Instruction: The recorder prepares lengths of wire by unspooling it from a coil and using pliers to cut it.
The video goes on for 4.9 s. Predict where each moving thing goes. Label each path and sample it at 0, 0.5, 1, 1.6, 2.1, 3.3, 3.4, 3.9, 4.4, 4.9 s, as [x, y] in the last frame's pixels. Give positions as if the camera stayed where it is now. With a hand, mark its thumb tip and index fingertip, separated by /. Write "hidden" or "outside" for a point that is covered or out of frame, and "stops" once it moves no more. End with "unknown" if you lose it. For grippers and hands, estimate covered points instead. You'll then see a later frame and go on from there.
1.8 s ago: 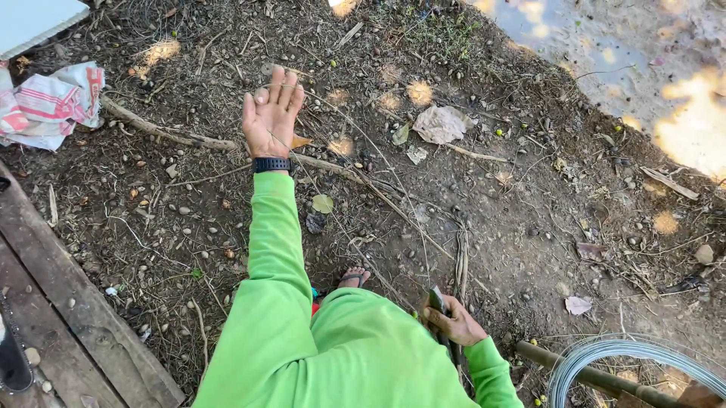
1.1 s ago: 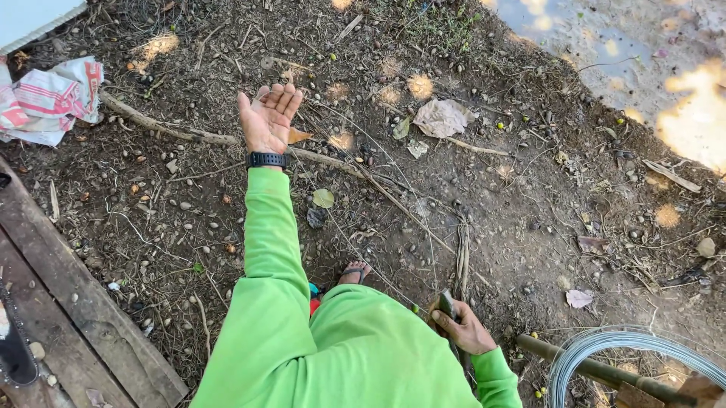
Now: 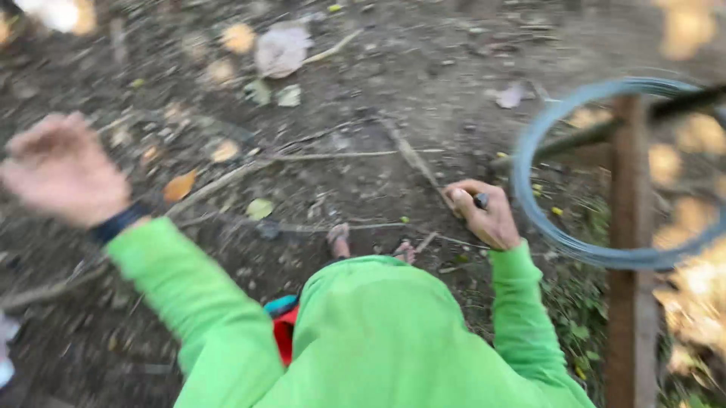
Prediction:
dark-handled pliers: [480, 201] [349, 219] [367, 229] [337, 218] [339, 197] [401, 200] [409, 200] [362, 223] [369, 224] [386, 245]
length of thin metal wire: [227, 134] [173, 84] [156, 94] [148, 108] [145, 129] [205, 135] [200, 135] [209, 133] [193, 159] [199, 191]
left hand: [3, 173]/[34, 150] outside/[19, 108] [12, 149]/[25, 132] [30, 154]/[43, 140] [1, 177]/[33, 161] [35, 162]/[68, 169] [31, 165]/[67, 169] [27, 169]/[66, 173] [6, 189]/[54, 173] [37, 190]/[83, 172]
right hand: [450, 198]/[444, 199] [329, 233]/[339, 203] [344, 204]/[335, 210] [317, 228]/[328, 216] [329, 203]/[331, 200] [376, 195]/[371, 189] [383, 192]/[381, 183] [327, 252]/[346, 191] [353, 225]/[357, 227] [373, 248]/[381, 243]

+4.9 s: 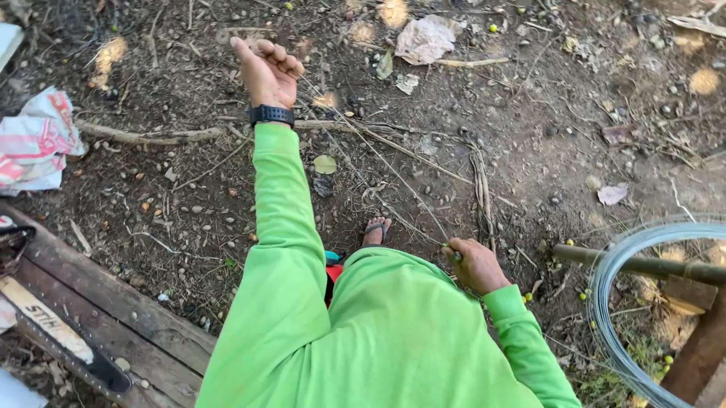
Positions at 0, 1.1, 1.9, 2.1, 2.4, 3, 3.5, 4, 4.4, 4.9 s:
dark-handled pliers: [456, 256] [503, 278] [505, 291] [514, 289] [537, 271] [638, 263] [684, 283] [592, 389] outside outside
length of thin metal wire: [340, 116] [355, 133] [437, 173] [419, 171] [456, 194] [562, 225] [641, 255] [640, 249] [617, 215] [590, 193]
left hand: [228, 42]/[267, 48] [201, 49]/[233, 56] [401, 119]/[416, 100] [457, 232]/[490, 222] [499, 233]/[492, 220] [590, 244]/[588, 240] [642, 254]/[637, 268] outside/[697, 285] [695, 110]/[666, 165] [574, 80]/[571, 125]
right hand: [444, 252]/[452, 252] [483, 264]/[482, 265] [496, 278]/[496, 279] [504, 274]/[505, 276] [540, 255]/[534, 262] [649, 241]/[638, 241] [686, 270]/[697, 267] [664, 383]/[642, 373] outside outside

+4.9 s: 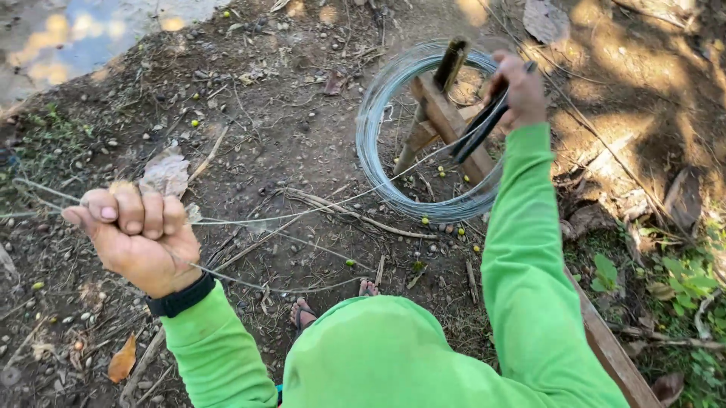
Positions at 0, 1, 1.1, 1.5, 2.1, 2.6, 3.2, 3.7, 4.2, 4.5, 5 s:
dark-handled pliers: [490, 113] [328, 186] [347, 206] [367, 296] [390, 342] [399, 317] [406, 322] [446, 303] [431, 285] [410, 292] [379, 334]
length of thin metal wire: [216, 222] [124, 331] [144, 316] [269, 242] [347, 296] [357, 285] [343, 295] [333, 291] [316, 297] [315, 305] [287, 303]
left hand: [62, 220]/[119, 228] outside outside [234, 270]/[235, 261] [361, 294]/[361, 285] [368, 295]/[366, 286] [370, 295]/[361, 286] [370, 298]/[361, 296] [347, 312]/[346, 308] [345, 314]/[342, 315] [349, 330]/[343, 324]
right hand: [503, 61]/[495, 56] [318, 202]/[334, 204] [347, 219]/[361, 220] [351, 305]/[350, 296] [387, 314]/[387, 307] [395, 281]/[400, 286] [382, 309]/[383, 289] [375, 308]/[383, 292] [377, 304]/[381, 309] [359, 317]/[363, 320] [357, 333]/[354, 330]

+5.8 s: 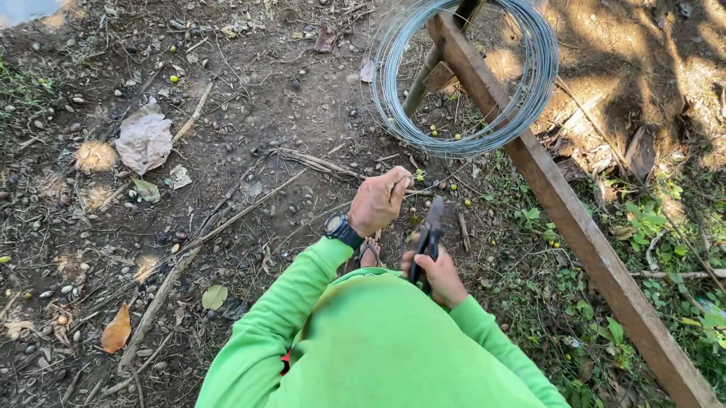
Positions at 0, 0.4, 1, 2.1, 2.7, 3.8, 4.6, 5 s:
dark-handled pliers: [429, 240] [445, 234] [441, 238] [437, 223] [429, 215] [258, 201] [284, 172] [338, 133]
length of thin metal wire: [374, 198] [374, 198] [369, 198] [369, 197] [225, 170] [197, 169] [241, 167] [230, 158]
left hand: [408, 181]/[409, 181] [409, 191]/[410, 187] [409, 203]/[416, 193] [410, 192]/[409, 191] [194, 116]/[215, 120] [153, 127]/[155, 120] [245, 163]/[248, 147] [237, 151]/[251, 151]
right hand: [422, 249]/[420, 234] [438, 251]/[443, 248] [452, 268]/[442, 243] [434, 259]/[435, 257] [419, 244]/[421, 237] [239, 210]/[218, 186] [264, 166]/[254, 157] [344, 93]/[331, 103]

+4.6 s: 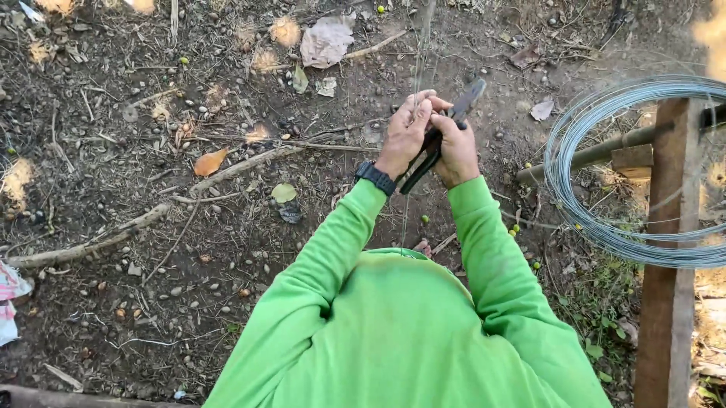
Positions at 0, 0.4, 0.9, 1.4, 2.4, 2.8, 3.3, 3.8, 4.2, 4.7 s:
dark-handled pliers: [445, 131] [523, 132] [698, 263] outside outside outside outside outside outside outside
length of thin metal wire: [417, 102] [417, 89] [627, 221] outside outside outside outside [442, 405] [438, 391] [456, 315]
left hand: [426, 101]/[436, 91] [429, 87]/[436, 95] [575, 196]/[566, 188] [600, 361]/[575, 344] [495, 351]/[492, 343] [503, 371]/[512, 375] [483, 344]/[483, 350] [506, 333]/[511, 314] [500, 327]/[500, 332] [563, 234]/[551, 241]
right hand: [435, 114]/[432, 102] [562, 101]/[541, 103] outside outside outside outside outside outside outside outside

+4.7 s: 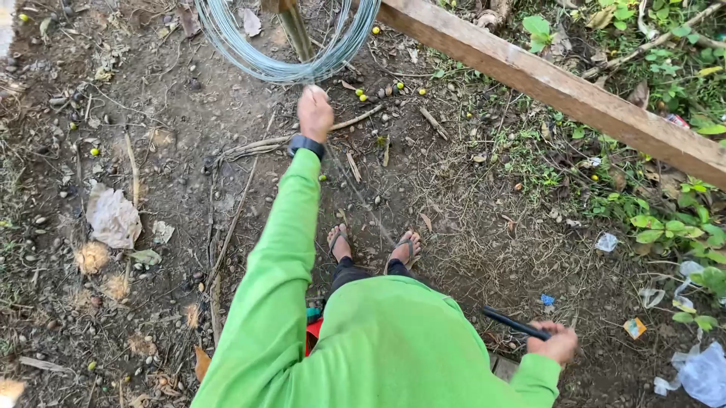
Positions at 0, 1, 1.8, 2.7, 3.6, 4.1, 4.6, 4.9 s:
dark-handled pliers: [524, 328] [360, 223] [316, 222] [320, 231] [337, 242] [312, 229] [294, 227] [297, 217]
length of thin metal wire: [369, 210] [253, 325] [215, 357] [248, 371] [271, 317] [260, 258] [283, 260] [283, 251]
left hand: [316, 86]/[323, 97] [312, 212]/[309, 213] [300, 221]/[299, 222] [312, 237]/[310, 238] [295, 268]/[292, 271] [261, 259]/[273, 265] [292, 259]/[289, 256] [290, 253]/[291, 256]
right hand: [567, 328]/[557, 327] [373, 244]/[370, 240] [331, 243]/[331, 240] [332, 246]/[340, 243] [352, 257]/[350, 252] [322, 250]/[321, 243] [279, 246]/[285, 239] [286, 234]/[288, 228]

